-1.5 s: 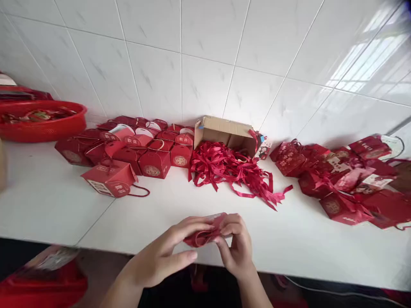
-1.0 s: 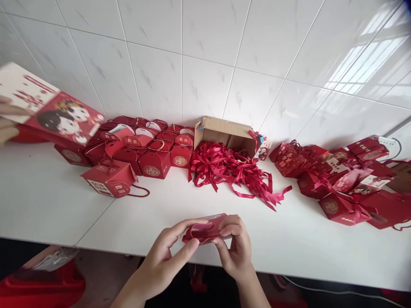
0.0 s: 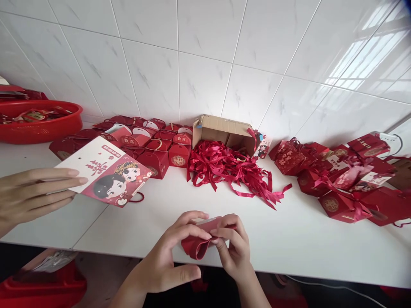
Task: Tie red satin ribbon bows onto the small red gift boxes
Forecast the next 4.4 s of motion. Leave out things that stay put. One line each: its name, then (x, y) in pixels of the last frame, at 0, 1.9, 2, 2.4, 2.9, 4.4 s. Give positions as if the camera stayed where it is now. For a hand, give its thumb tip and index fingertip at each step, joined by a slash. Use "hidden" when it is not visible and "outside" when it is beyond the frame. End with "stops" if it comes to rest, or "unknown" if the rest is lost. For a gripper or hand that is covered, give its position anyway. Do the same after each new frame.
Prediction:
plain red gift box with strap: (204, 236) (338, 194) stops
cream and red cartoon couple box: (108, 174) (108, 174) (108, 174) (145, 181) (213, 230) (203, 219)
left hand: (204, 275)/(211, 240) (146, 200)/(115, 186) (141, 196)/(109, 178) (141, 186)/(136, 182) (204, 236)/(199, 208) (194, 207)/(195, 206)
right hand: (218, 236)/(212, 234) (284, 228)/(294, 226) (283, 230)/(291, 227) (282, 228)/(289, 226) (221, 231)/(233, 210) (271, 190)/(267, 186)

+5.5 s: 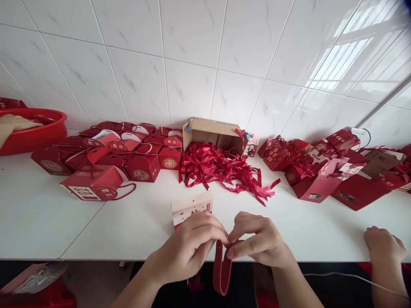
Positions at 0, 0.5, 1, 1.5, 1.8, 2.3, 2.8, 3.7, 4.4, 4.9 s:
cream and red cartoon couple box: (193, 211) (193, 211) (193, 211) (193, 211) (193, 211) (190, 213) (194, 220) (195, 226) (197, 230) (199, 226)
dark red strap handle: (222, 269) (203, 274) (194, 274) (190, 270) (185, 283) (200, 225) (188, 223) (188, 214) (187, 225) (185, 233)
left hand: (212, 236)/(228, 248) (205, 255)/(212, 257) (200, 252)/(201, 259) (192, 249)/(196, 258) (197, 254)/(193, 269) (188, 216)/(169, 188) (191, 211)/(191, 213) (189, 219)/(194, 221) (188, 226)/(195, 219) (191, 234)/(197, 236)
right hand: (237, 251)/(227, 263) (217, 262)/(204, 264) (204, 265)/(199, 267) (197, 255)/(196, 259) (192, 272)/(191, 275) (212, 219)/(206, 225) (204, 213)/(195, 220) (199, 219)/(199, 210) (196, 234)/(205, 231) (195, 236)/(206, 234)

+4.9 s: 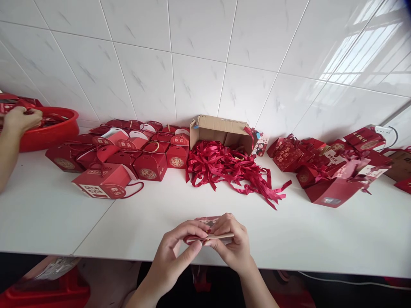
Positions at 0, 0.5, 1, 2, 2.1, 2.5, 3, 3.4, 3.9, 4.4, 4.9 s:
dark red strap handle: (195, 239) (193, 245) (193, 254) (189, 244) (188, 244) (184, 244) (183, 245) (185, 244) (185, 245) (189, 246) (189, 243)
left hand: (201, 241)/(207, 242) (200, 252)/(209, 238) (202, 261)/(211, 242) (196, 234)/(197, 231) (196, 234)/(195, 223) (194, 233)/(192, 220) (196, 235)/(196, 225) (199, 238)/(199, 228) (199, 239)/(199, 232) (197, 249)/(201, 233) (199, 243)/(204, 244)
right hand: (205, 243)/(216, 240) (206, 246)/(217, 245) (205, 247)/(216, 247) (202, 251)/(211, 252) (202, 252)/(211, 253) (201, 252)/(212, 250) (201, 253)/(212, 251) (201, 251)/(212, 251) (202, 251)/(210, 254) (202, 247)/(211, 250) (204, 243)/(213, 243)

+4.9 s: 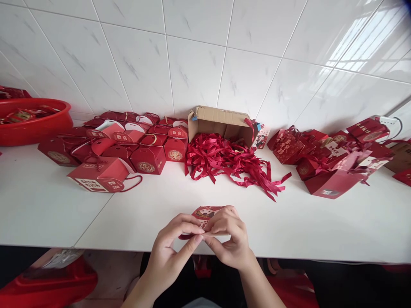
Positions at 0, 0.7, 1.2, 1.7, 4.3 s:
cream and red cartoon couple box: (206, 222) (209, 224) (209, 232) (210, 234) (310, 178)
dark red strap handle: (187, 236) (195, 232) (201, 221) (205, 220) hidden
red gift box with cord handles: (100, 175) (100, 175) (100, 175) (100, 175) (173, 217)
left hand: (198, 235)/(203, 237) (204, 236)/(210, 235) (200, 228)/(200, 211) (200, 221)/(206, 222) (156, 201)/(161, 198)
right hand: (203, 235)/(211, 235) (206, 234)/(204, 228) (213, 228)/(211, 227) (212, 227)/(213, 225) unknown

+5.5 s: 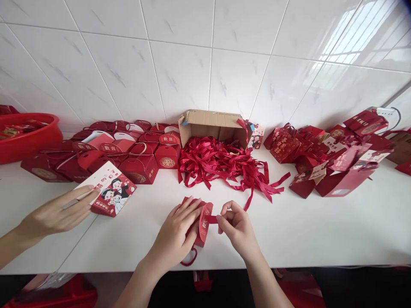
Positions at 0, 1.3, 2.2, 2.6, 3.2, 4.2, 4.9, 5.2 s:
red gift box with cord handles: (196, 222) (189, 228) (191, 235) (198, 232) stops
red satin ribbon: (216, 220) (221, 263) (212, 250) (179, 221) (187, 218) (194, 218) (212, 222) (215, 215)
left hand: (194, 222)/(207, 206) (170, 219)/(170, 214) (172, 222)/(172, 225) (141, 225)/(138, 232) (172, 232)/(181, 230) (151, 225)/(155, 230) (149, 190)/(150, 182) (175, 181)/(182, 180)
right hand: (215, 214)/(224, 217) (231, 206)/(228, 220) (184, 216)/(188, 229) (216, 209)/(210, 204) (227, 216)/(216, 223) (234, 214)/(236, 210) (248, 186)/(245, 195) (232, 180)/(228, 189)

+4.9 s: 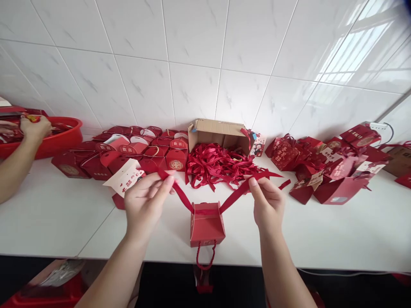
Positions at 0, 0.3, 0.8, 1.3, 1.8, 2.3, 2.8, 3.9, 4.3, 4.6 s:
red satin ribbon: (222, 208) (224, 201) (225, 203) (226, 203) (213, 184) (213, 175) (208, 212) stops
left hand: (172, 179)/(172, 174) (195, 172)/(198, 173) (197, 177)/(194, 176) (195, 167)/(197, 171) (212, 181)/(214, 174) (205, 178)/(207, 167) (167, 218)/(167, 214) (204, 215)/(193, 222) (205, 212)/(198, 219) (204, 212)/(195, 218)
right hand: (251, 181)/(248, 189) (238, 174)/(234, 182) (245, 176)/(241, 185) (236, 174)/(233, 171) (221, 186)/(210, 185) (233, 184)/(221, 180) (265, 222)/(268, 217) (221, 214)/(225, 213) (222, 214)/(228, 226) (226, 213)/(232, 224)

